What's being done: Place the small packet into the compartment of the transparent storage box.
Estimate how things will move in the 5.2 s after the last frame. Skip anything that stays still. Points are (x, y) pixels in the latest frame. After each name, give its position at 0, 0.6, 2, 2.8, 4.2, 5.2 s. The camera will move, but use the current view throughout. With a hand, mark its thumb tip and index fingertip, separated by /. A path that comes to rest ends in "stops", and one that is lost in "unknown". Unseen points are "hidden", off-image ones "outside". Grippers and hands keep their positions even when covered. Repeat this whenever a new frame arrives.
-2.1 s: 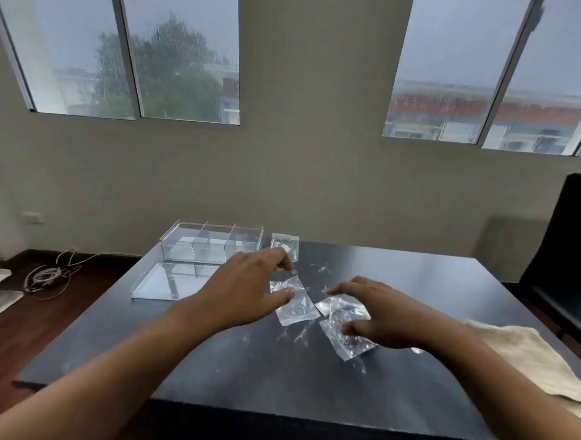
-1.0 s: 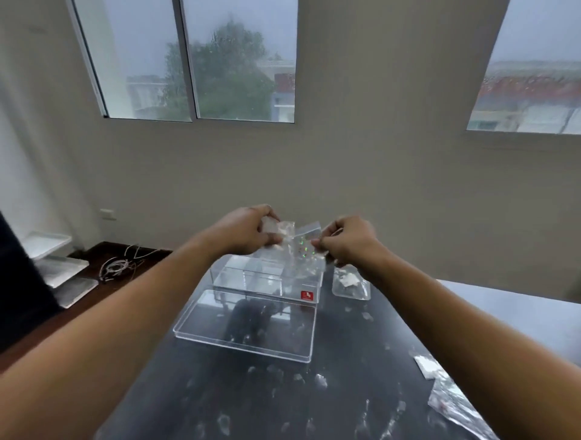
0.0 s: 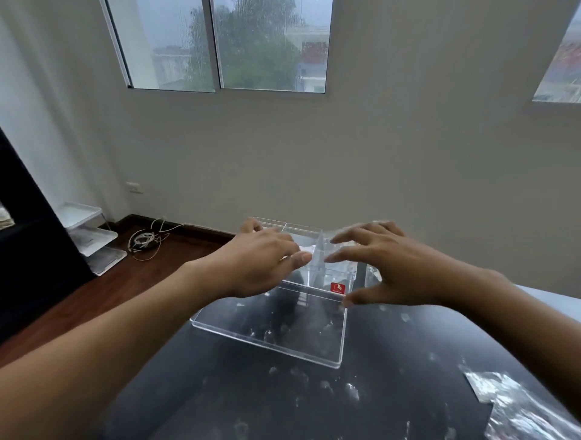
small clear packet with pale contents: (305, 254) (301, 253) (291, 264) (291, 264) hidden hidden
clear packet of small beads: (340, 270) (332, 261) (329, 274) stops
clear packet with white contents: (373, 275) hidden (398, 275) (408, 270) (262, 247) (254, 259)
crinkled clear zip packet: (525, 416) (525, 416) (525, 416) (554, 433) (295, 253) (285, 266)
left hand: (307, 253)/(290, 268) (306, 258)/(287, 278) (410, 292)/(394, 279) (391, 283)/(395, 286) (246, 243)/(261, 243) (253, 243)/(266, 248)
right hand: (341, 299)/(324, 259) (340, 261)/(325, 266) (484, 407)/(466, 369) (562, 438)/(561, 404) (289, 240)/(286, 231) (275, 243)/(293, 262)

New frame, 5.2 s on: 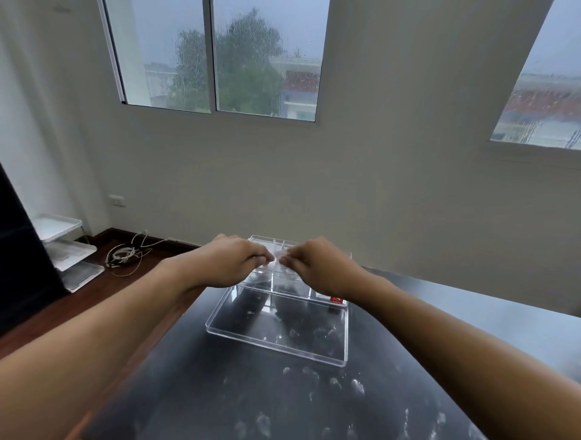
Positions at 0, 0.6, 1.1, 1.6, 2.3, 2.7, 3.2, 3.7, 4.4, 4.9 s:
left hand: (262, 255)/(273, 261) (260, 255)/(272, 259) (255, 258)/(270, 263) (257, 259)/(270, 266) (258, 259)/(271, 267) (258, 260)/(270, 266) (262, 261)/(271, 267) (261, 262)/(270, 268) (260, 265)/(270, 270) (268, 266)/(274, 264)
right hand: (284, 256)/(299, 273) (297, 264)/(290, 270) (288, 284)/(292, 278) (290, 292)/(302, 279) (289, 294)/(306, 280) (281, 297)/(288, 276) (303, 290)/(297, 287) (318, 275)/(310, 276) (282, 264)/(289, 270) (319, 247)/(313, 262)

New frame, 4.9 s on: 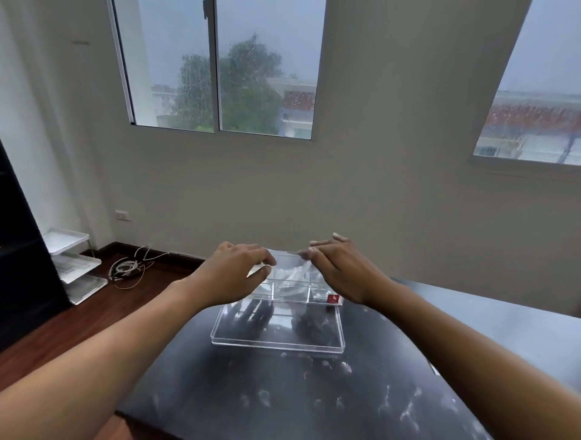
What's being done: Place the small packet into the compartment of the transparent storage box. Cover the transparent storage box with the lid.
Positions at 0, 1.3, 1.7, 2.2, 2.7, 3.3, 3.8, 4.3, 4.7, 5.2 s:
tiny clear packet: hidden (454, 367) (454, 371) (326, 248) (259, 259) (260, 274) (258, 288) (258, 288) hidden hidden
long clear packet with dark red pieces: hidden outside (554, 392) (399, 270) (329, 266) (324, 280) (324, 281) (325, 276) stops
transparent box lid: (280, 326) (280, 326) (280, 326) (280, 326) (280, 326) (280, 326) (280, 326) (282, 325) (281, 297) (293, 256)
left hand: (268, 266)/(273, 265) (458, 365)/(442, 345) (448, 359)/(441, 357) (321, 244)/(317, 235) (267, 255)/(260, 256) (263, 261)/(262, 264) (267, 255)/(262, 257) (257, 351)/(254, 336) (246, 304)/(240, 296) (264, 226)/(256, 216)
right hand: (312, 247)/(307, 262) outside/(561, 383) (542, 376)/(579, 388) (418, 268)/(421, 269) (333, 256)/(341, 257) (319, 273)/(323, 276) (323, 286)/(318, 270) (322, 347)/(326, 347) (330, 292)/(333, 291) (328, 293)/(327, 223)

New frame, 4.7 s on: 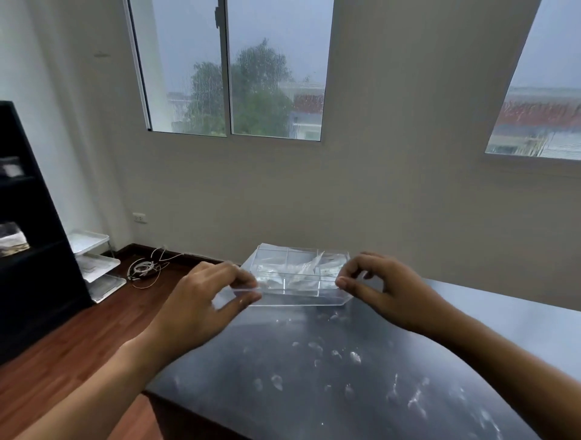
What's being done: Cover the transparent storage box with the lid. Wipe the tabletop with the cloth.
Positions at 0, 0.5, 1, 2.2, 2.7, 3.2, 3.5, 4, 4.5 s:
transparent box lid: (292, 289) (303, 250) (303, 257) (299, 258) (298, 258) (292, 253) stops
left hand: (259, 293)/(253, 286) (275, 221)/(268, 212) (265, 238)/(256, 228) (258, 240)/(263, 233) (265, 240)/(265, 232) (344, 253)/(341, 242) (476, 304)/(468, 289) outside outside
right hand: (339, 283)/(341, 282) (337, 285)/(335, 219) (328, 284)/(326, 240) (315, 280)/(323, 244) (316, 263)/(329, 243) (414, 245)/(422, 264) (537, 303)/(537, 310) outside outside

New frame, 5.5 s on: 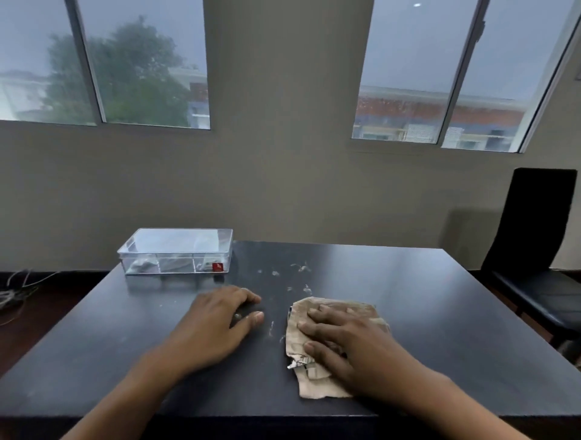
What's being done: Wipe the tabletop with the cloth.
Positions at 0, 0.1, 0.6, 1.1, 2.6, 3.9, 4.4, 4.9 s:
beige cloth: (334, 345) (329, 339) (290, 274) (293, 276) (187, 341) (231, 357) (300, 351) (317, 266)
left hand: (263, 312)/(260, 299) (246, 314)/(245, 297) (235, 309)/(246, 290) (228, 309)/(244, 290) (91, 295)/(124, 313) (148, 334)/(163, 322) (211, 328)/(218, 307) (212, 322)/(218, 299)
right hand: (307, 345)/(298, 325) (306, 337)/(296, 314) (264, 277)/(267, 256) (270, 274)/(273, 255) (155, 346)/(160, 304) (205, 363)/(205, 317) (276, 360)/(273, 314) (294, 262)/(300, 246)

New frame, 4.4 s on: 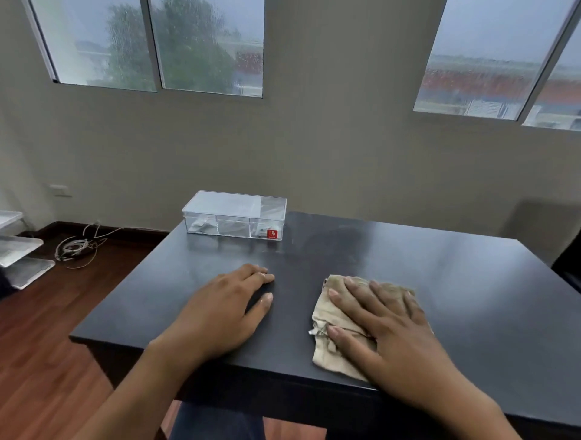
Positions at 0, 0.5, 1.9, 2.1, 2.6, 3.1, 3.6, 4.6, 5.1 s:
beige cloth: (363, 325) (375, 245) (414, 324) (486, 307) (450, 321) (380, 236) (473, 268) outside (511, 258)
left hand: (270, 291)/(275, 271) (271, 285)/(275, 264) (338, 303)/(343, 296) (364, 309)/(368, 299) (367, 283)/(358, 260) (360, 272)/(355, 252) (393, 281)/(387, 267) (470, 301)/(462, 280) (467, 296)/(461, 272)
right hand: (337, 330)/(332, 285) (349, 237)/(355, 222) (394, 323)/(382, 285) (456, 296)/(452, 269) (427, 319)/(415, 281) (358, 230)/(361, 217) (447, 260)/(447, 242) (556, 337)/(552, 304) (491, 245)/(500, 238)

